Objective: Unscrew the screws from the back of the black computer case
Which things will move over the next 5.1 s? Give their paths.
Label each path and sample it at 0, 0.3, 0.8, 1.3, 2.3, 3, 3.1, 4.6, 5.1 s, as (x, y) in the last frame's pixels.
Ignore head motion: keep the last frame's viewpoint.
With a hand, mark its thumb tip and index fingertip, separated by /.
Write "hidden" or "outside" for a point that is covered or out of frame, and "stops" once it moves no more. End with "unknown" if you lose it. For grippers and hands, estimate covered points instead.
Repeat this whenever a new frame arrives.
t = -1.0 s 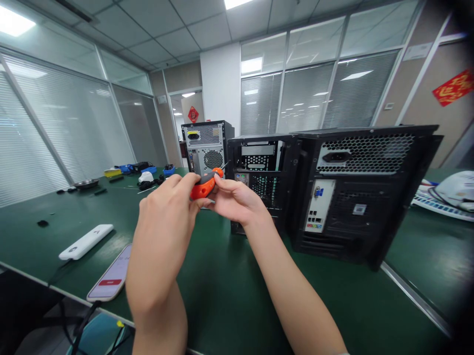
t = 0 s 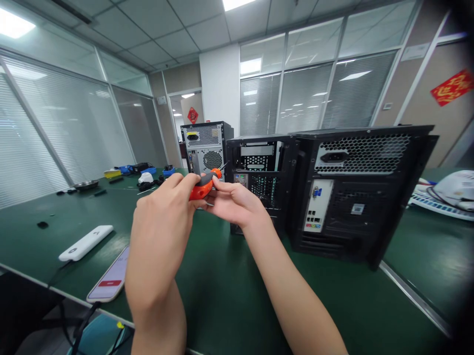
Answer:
left hand: (195, 193)/(201, 188) (191, 193)/(202, 186) (192, 193)/(200, 185) (188, 196)/(198, 187) (211, 193)/(202, 189) (213, 188)/(203, 187) (210, 189)/(203, 188) (201, 191)/(198, 191) (198, 190)/(197, 190)
right hand: (209, 180)/(204, 175) (209, 178)/(207, 176) (208, 180)/(208, 177) (209, 176)/(206, 177) (210, 165)/(208, 178) (213, 165)/(212, 176) (212, 166)/(210, 176) (209, 168)/(211, 173) (208, 169)/(209, 173)

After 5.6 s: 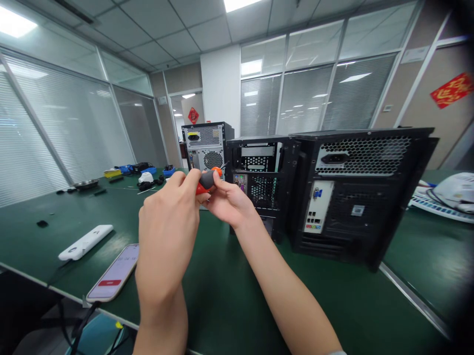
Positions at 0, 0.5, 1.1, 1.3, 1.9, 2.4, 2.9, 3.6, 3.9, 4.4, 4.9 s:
orange and black screwdriver: (209, 178) (208, 178) (209, 179) (209, 178) (210, 178) (204, 178) (219, 176) (292, 244) (306, 252) (303, 261) (302, 260)
left hand: (197, 191)/(198, 187) (195, 188)/(197, 184) (196, 189)/(200, 183) (197, 189)/(202, 184) (196, 189)/(203, 181) (192, 189)/(197, 175) (177, 195)/(181, 177) (265, 248)/(267, 244) (276, 263)/(285, 262) (279, 273)/(282, 272) (279, 268)/(279, 266)
right hand: (210, 172)/(209, 173) (209, 171)/(206, 171) (209, 172)/(206, 171) (210, 174)/(206, 171) (211, 172)/(207, 171) (206, 171)/(201, 170) (220, 162)/(209, 165) (285, 238)/(279, 228) (304, 258)/(299, 246) (304, 270)/(298, 255) (304, 271)/(298, 254)

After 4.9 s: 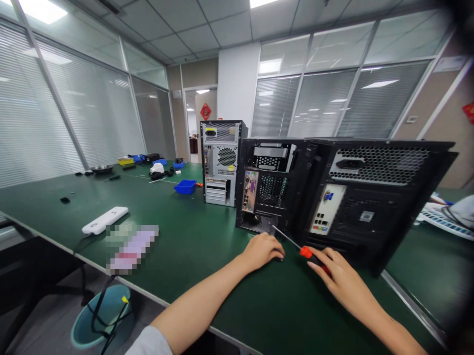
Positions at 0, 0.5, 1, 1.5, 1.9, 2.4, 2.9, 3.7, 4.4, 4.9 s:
orange and black screwdriver: (308, 254) (308, 244) (302, 244) (302, 248) (294, 255) (271, 253) (237, 259) (232, 256) (232, 253) (233, 252)
left hand: (285, 260)/(284, 259) (268, 224)/(265, 224) (257, 214)/(256, 215) (259, 216)/(257, 216) (256, 216)/(256, 216) (229, 196)/(227, 201) (227, 214)/(231, 217) (230, 220)/(236, 213) (231, 221)/(237, 212) (245, 230)/(238, 241)
right hand: (309, 264)/(304, 250) (313, 253)/(306, 236) (308, 255)/(301, 237) (307, 258)/(299, 241) (296, 260)/(291, 260) (265, 249)/(264, 254) (233, 253)/(234, 256) (230, 249)/(230, 254) (231, 247)/(231, 251) (233, 246)/(232, 247)

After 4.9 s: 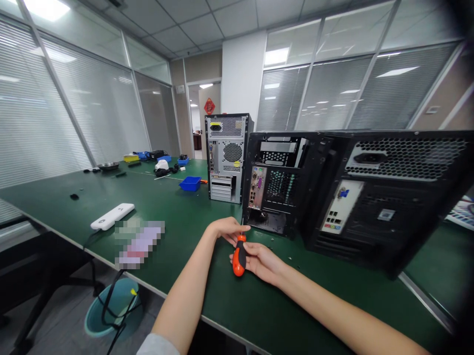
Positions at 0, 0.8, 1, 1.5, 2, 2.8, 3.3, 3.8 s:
left hand: (252, 228)/(244, 239) (251, 238)/(241, 242) (253, 235)/(241, 240) (255, 235)/(238, 240) (244, 236)/(249, 242) (245, 238)/(248, 245) (244, 236)/(245, 241) (244, 232)/(242, 240)
right hand: (240, 245)/(239, 245) (244, 252)/(245, 245) (244, 270)/(229, 253) (240, 267)/(225, 257) (239, 267)/(232, 259) (242, 263)/(239, 263) (239, 273)/(232, 260) (245, 275)/(227, 259)

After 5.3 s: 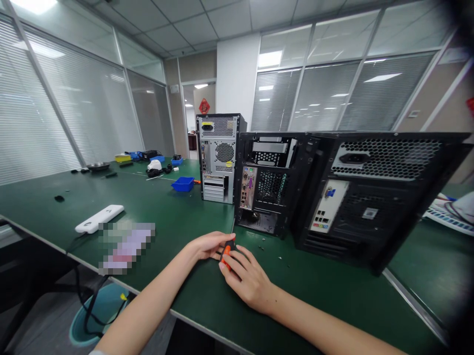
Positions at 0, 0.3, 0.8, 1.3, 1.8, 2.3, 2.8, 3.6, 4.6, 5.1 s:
left hand: (237, 235)/(233, 245) (234, 229)/(236, 244) (235, 235)/(238, 247) (232, 243)/(236, 249) (233, 242)/(235, 247) (234, 238)/(232, 243) (235, 236)/(228, 243) (237, 239)/(227, 245) (237, 234)/(232, 245) (231, 229)/(235, 243)
right hand: (227, 272)/(221, 269) (228, 271)/(224, 271) (230, 269)/(229, 273) (228, 269)/(229, 274) (229, 267)/(228, 265) (225, 272)/(221, 261) (231, 279)/(217, 264) (227, 276)/(210, 264) (226, 278)/(215, 269) (227, 276)/(219, 268)

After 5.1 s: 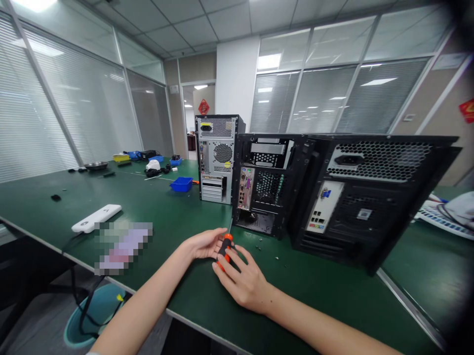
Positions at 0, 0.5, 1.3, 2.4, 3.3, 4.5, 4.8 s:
left hand: (228, 229)/(232, 243) (229, 237)/(233, 246) (229, 238)/(235, 247) (230, 240)/(231, 246) (234, 237)/(223, 246) unknown
right hand: (223, 275)/(215, 267) (224, 274)/(217, 268) (222, 269)/(224, 268) (218, 275)/(219, 263) (221, 284)/(207, 271) (219, 280)/(210, 270) (221, 279)/(212, 269)

